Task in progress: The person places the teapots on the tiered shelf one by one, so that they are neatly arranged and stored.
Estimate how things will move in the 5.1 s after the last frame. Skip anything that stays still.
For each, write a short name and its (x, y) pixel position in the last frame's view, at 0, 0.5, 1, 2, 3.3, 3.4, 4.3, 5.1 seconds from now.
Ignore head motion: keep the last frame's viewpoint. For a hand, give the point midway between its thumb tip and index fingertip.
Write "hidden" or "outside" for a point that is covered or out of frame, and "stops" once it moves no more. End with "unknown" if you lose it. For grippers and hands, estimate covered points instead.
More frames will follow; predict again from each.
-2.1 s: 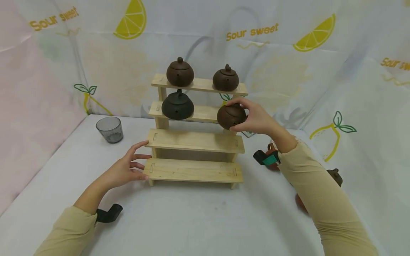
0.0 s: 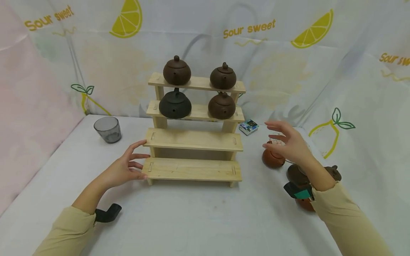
red clay teapot: (306, 203) (306, 203) (306, 203) (310, 198) (276, 189) (271, 184) (218, 155) (173, 138)
right hand: (262, 134) (277, 148) (290, 166) (307, 199) (268, 192) (263, 188) (210, 159) (166, 143)

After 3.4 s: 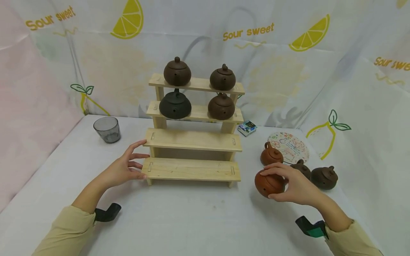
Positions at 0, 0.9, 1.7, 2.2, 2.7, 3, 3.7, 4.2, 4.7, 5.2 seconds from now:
red clay teapot: (270, 183) (218, 154) (173, 138) (172, 136) stops
right hand: (261, 187) (209, 158) (167, 142) (169, 139) (174, 138) (190, 138) (229, 146) (249, 155) (270, 161) (288, 167)

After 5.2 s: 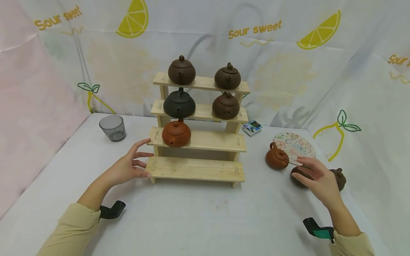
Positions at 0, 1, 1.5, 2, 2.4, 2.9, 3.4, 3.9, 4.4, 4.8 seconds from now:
dark brown clay teapot: (302, 177) (304, 176) (302, 175) (301, 176) (303, 171) (289, 160) (271, 153) (253, 147) (237, 144) (228, 142)
right hand: (293, 169) (303, 171) (300, 172) (299, 172) (300, 166) (286, 157) (267, 150) (251, 147) (235, 142) (224, 140)

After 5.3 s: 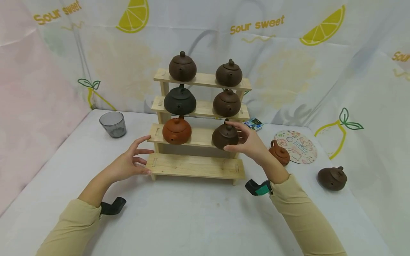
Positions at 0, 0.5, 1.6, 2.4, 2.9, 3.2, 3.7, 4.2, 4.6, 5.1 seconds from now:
red clay teapot: (279, 154) (279, 154) (279, 154) (277, 156) (271, 159) (271, 159) (269, 161) (263, 164) (251, 171) (233, 173)
right hand: (222, 134) (227, 136) (270, 155) (278, 153) (274, 156) (268, 153) (265, 157) (259, 161) (246, 169) (227, 172)

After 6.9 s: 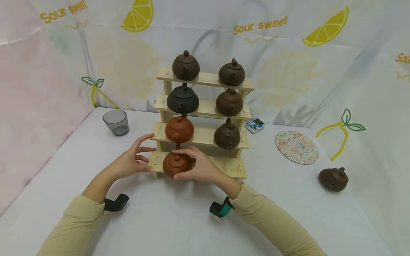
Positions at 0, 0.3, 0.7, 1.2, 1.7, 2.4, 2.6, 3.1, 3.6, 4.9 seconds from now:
dark brown clay teapot: (333, 179) (333, 179) (333, 179) (333, 179) (333, 179) (333, 179) (333, 179) (333, 179) (333, 179) (290, 169)
right hand: (170, 165) (181, 167) (198, 171) (223, 171) (246, 167) (293, 166) (309, 167) (342, 170) (333, 171) (285, 166)

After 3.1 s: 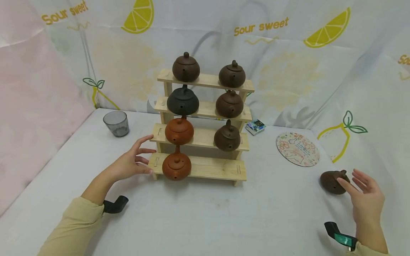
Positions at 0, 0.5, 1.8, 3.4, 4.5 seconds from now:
dark brown clay teapot: (334, 182) (334, 182) (290, 171) (230, 173) (225, 170)
right hand: (344, 173) (335, 173) (286, 168) (225, 174) (219, 172)

